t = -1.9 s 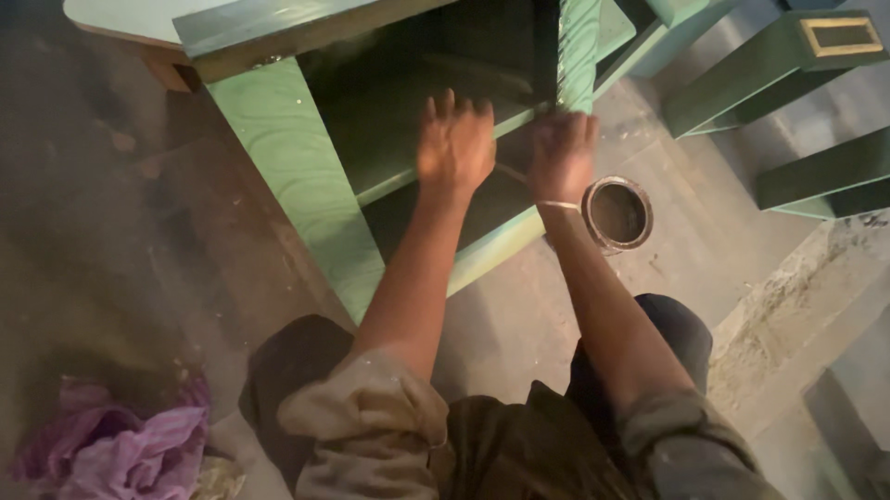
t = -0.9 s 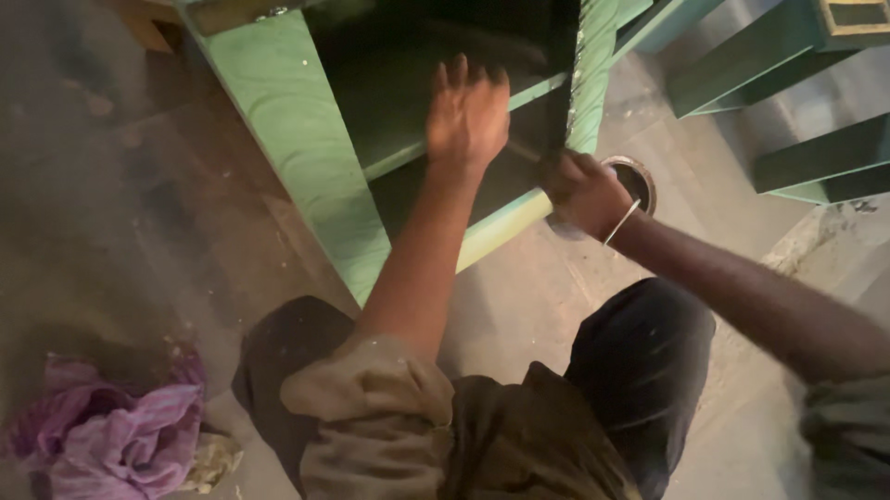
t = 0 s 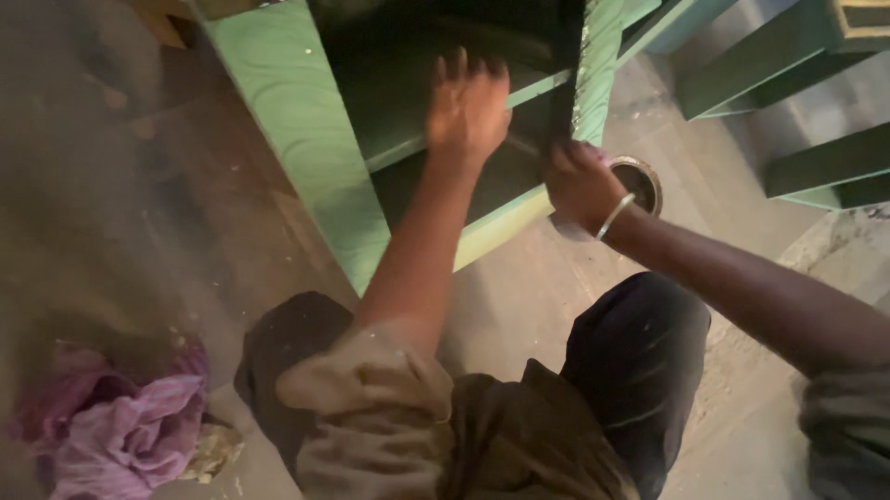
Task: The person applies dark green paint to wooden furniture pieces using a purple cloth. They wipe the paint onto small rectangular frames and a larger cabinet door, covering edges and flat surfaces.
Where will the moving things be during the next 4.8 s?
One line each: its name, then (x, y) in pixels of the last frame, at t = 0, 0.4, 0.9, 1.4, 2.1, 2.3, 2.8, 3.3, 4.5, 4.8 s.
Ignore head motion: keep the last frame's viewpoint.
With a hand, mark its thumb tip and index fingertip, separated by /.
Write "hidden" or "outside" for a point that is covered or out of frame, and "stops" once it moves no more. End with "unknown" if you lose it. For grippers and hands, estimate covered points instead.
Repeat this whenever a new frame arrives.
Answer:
small purple painting cloth: hidden (669, 220) (655, 245) (644, 263) outside (446, 7) (448, 74) (484, 28) (475, 142) (481, 129)
left hand: (503, 109)/(494, 65) (506, 121)/(496, 80) (539, 100)/(528, 71) (555, 96)/(562, 58) outside outside outside outside outside outside
right hand: (566, 191)/(573, 174) (690, 208)/(674, 190) (615, 219)/(617, 212) (660, 258)/(647, 249) outside (453, 33)/outside (462, 69)/(440, 70) (481, 4)/(455, 9) (470, 133)/(463, 98) (479, 128)/(471, 93)

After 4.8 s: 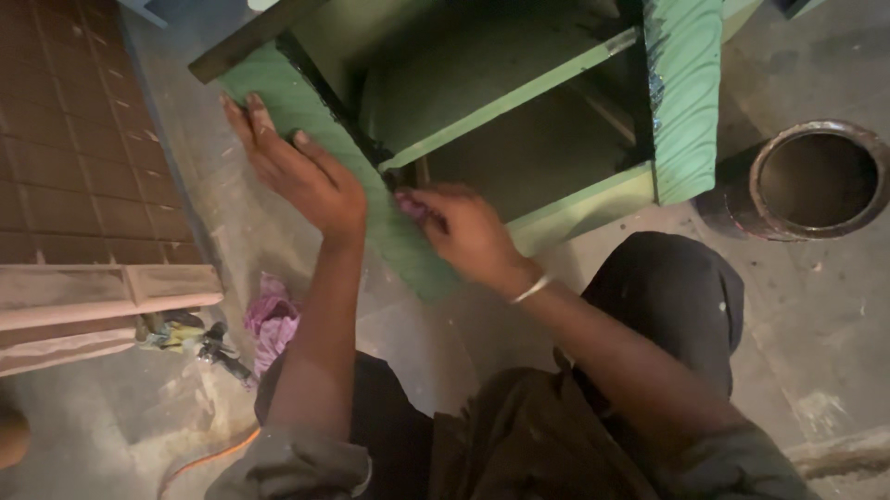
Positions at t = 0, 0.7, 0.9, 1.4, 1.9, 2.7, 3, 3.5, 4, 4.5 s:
small purple painting cloth: (417, 210) (430, 228) (418, 202) (451, 219) (454, 237) (468, 145) (549, 95) (468, 142) (452, 157) (567, 75)
left hand: (291, 129)/(255, 97) (281, 129)/(241, 97) (281, 129)/(241, 99) (282, 125)/(242, 97) (285, 120)/(242, 87) (306, 114)/(247, 92) (363, 127)/(328, 67) (362, 121)/(341, 63) (386, 110)/(338, 61) (379, 100)/(346, 56)
right hand: (414, 210)/(394, 182) (441, 231)/(421, 203) (424, 214)/(422, 208) (447, 209)/(439, 215) (444, 221)/(435, 220) (442, 142)/(455, 127) (582, 76)/(567, 72) (476, 154)/(466, 142) (463, 180)/(444, 146) (571, 107)/(571, 64)

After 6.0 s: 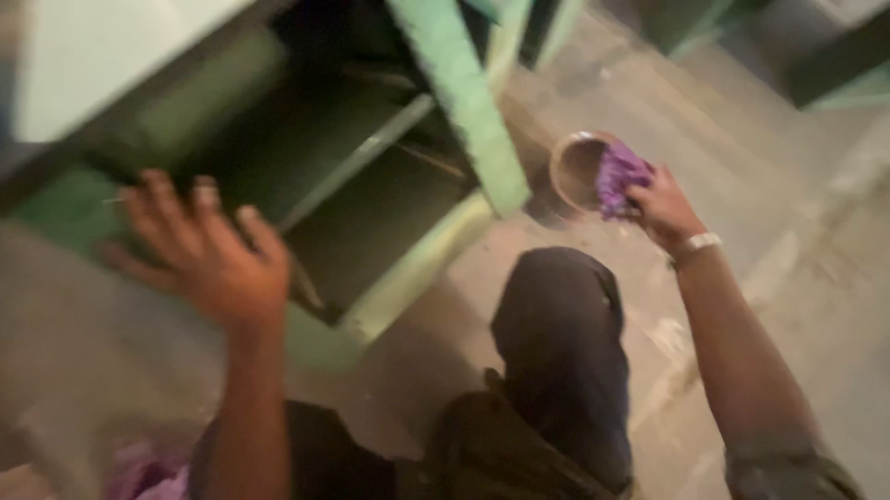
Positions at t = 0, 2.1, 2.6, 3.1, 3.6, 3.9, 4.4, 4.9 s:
small purple painting cloth: (620, 181) (412, 15) (488, 13) (426, 4) (426, 62) (426, 29) (424, 58) (442, 52)
left hand: (237, 204)/(204, 179) (304, 218)/(270, 199) (306, 223)/(271, 202) (304, 223)/(271, 202) (299, 218)/(268, 198) (302, 216)/(270, 196) (321, 227)/(288, 193) (323, 232)/(291, 198)
right hand: (629, 194)/(629, 168) (433, 13)/(432, 8) outside (458, 17)/outside (436, 85)/(414, 65) (449, 66)/(426, 38) (442, 74)/(420, 56) (444, 57)/(460, 34)

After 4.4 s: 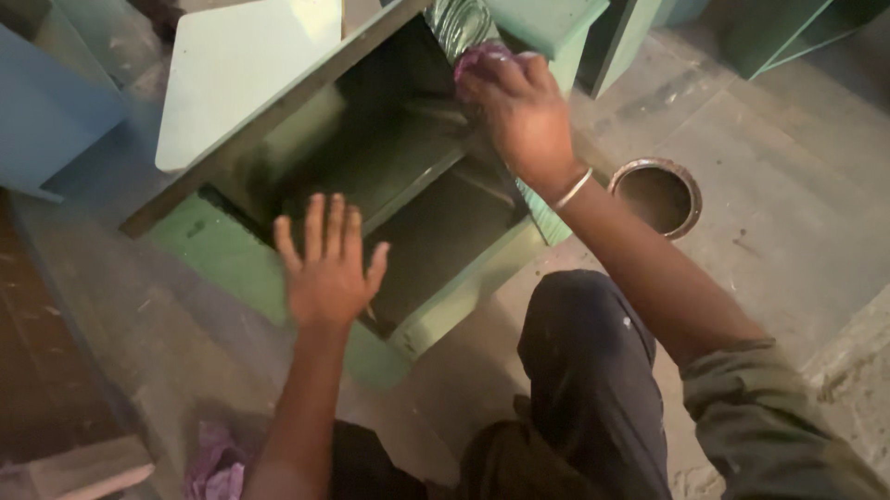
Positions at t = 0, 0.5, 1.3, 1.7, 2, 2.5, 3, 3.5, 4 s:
small purple painting cloth: (481, 68) (497, 59) (494, 100) (531, 85) (550, 72) (585, 154) (641, 195) (683, 224) (522, 110)
left hand: (378, 239)/(347, 207) (380, 244)/(350, 211) (375, 232)/(344, 200) (374, 231)/(343, 200) (374, 229)/(343, 197) (375, 232)/(343, 199) (372, 222)/(334, 192) (354, 221)/(326, 189) (350, 214)/(324, 176)
right hand: (498, 84)/(477, 67) (500, 63)/(517, 38) (506, 107)/(479, 89) (540, 94)/(514, 60) (550, 81)/(535, 46) (591, 168)/(585, 149) (636, 185)/(640, 172) (697, 214)/(683, 209) (530, 118)/(524, 94)

